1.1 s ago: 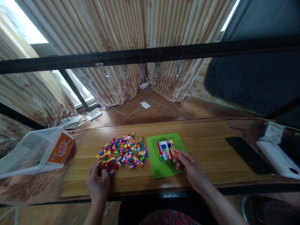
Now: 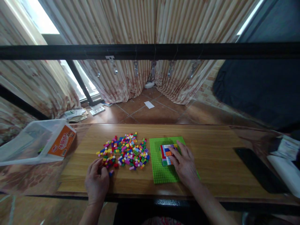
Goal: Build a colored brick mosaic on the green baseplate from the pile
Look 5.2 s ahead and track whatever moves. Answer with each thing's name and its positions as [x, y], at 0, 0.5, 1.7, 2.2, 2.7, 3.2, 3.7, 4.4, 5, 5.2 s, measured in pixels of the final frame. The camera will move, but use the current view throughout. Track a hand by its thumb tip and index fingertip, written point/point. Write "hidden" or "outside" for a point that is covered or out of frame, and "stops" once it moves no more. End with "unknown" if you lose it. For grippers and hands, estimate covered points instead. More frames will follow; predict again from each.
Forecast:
lilac brick: hidden hidden hidden hidden hidden hidden hidden hidden [144, 162] [172, 155]
right hand: [171, 156]/[169, 148] [168, 155]/[165, 153] [172, 151]/[179, 142] [169, 150]/[174, 142] [192, 150]/[187, 147] [187, 161]/[182, 156] [141, 175]/[137, 177] [141, 166]/[140, 166] [145, 162]/[142, 163] [173, 155]/[172, 156]

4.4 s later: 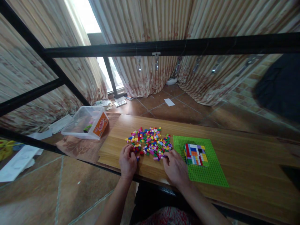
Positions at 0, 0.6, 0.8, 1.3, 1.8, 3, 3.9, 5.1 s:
lilac brick: hidden [171, 154] [200, 153] [204, 149] [204, 149] [203, 149] hidden [204, 150]
right hand: [165, 157]/[163, 157] [172, 154]/[168, 155] [202, 154]/[200, 155] [210, 151]/[204, 150] [209, 152]/[204, 151] [204, 147]/[202, 147] [189, 151]/[188, 141] [167, 147]/[162, 145]

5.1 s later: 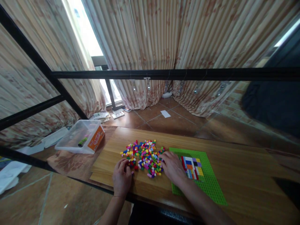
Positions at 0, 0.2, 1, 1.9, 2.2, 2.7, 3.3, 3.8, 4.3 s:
lime green brick: hidden hidden [163, 166] [199, 167] [199, 167] [198, 166] [197, 166] [197, 166] hidden
right hand: [162, 161]/[157, 159] [157, 160]/[152, 160] [163, 171]/[161, 165] [204, 171]/[197, 166] [203, 175]/[199, 173] [199, 173]/[198, 177] [198, 169]/[197, 169] [201, 170]/[197, 167] [198, 164]/[200, 159]

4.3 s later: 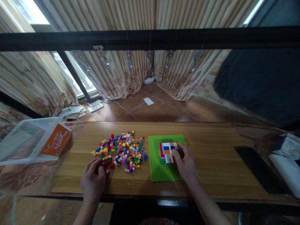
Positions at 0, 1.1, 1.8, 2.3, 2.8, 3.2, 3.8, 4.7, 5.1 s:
small yellow brick: hidden hidden hidden hidden hidden hidden [142, 155] [185, 155] [182, 154]
right hand: [174, 150]/[177, 144] [165, 170]/[162, 163] [137, 158]/[134, 159] [138, 158]/[137, 161] [142, 161]/[138, 160] [145, 162]/[139, 162] [144, 162]/[139, 163] [189, 156]/[188, 153] [183, 155]/[182, 152]

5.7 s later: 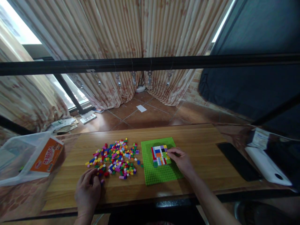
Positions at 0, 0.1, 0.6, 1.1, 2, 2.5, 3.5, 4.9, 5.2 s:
left hand: [95, 175]/[98, 171] [95, 175]/[98, 171] [95, 175]/[98, 171] [96, 178]/[99, 172] [96, 178]/[100, 172] [97, 178]/[100, 172] [126, 199]/[133, 199] [121, 197]/[123, 209] [116, 186]/[119, 189]
right hand: [168, 153]/[168, 152] [168, 153]/[168, 152] [166, 151]/[168, 152] [147, 170]/[145, 171] [134, 169]/[131, 169] [132, 169]/[132, 171] [127, 203]/[130, 204] [122, 202]/[117, 204] [127, 174]/[125, 178]

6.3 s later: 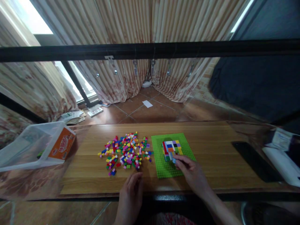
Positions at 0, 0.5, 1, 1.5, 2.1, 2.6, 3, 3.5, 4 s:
light blue brick: [174, 161] [181, 150] [181, 150] [181, 151] [141, 173] stops
left hand: [142, 180]/[144, 176] [142, 177]/[143, 174] [142, 177]/[144, 174] [142, 177]/[144, 175] [137, 183]/[138, 175] [103, 169]/[104, 162] [109, 165]/[110, 162] [109, 162]/[111, 162] [121, 174]/[120, 169]
right hand: [177, 161]/[172, 157] [182, 149]/[180, 149] [181, 148]/[181, 149] [182, 153]/[182, 151] [143, 175]/[141, 175] [124, 165]/[120, 167] [112, 159]/[112, 162] [113, 158]/[112, 159] [125, 164]/[125, 166]

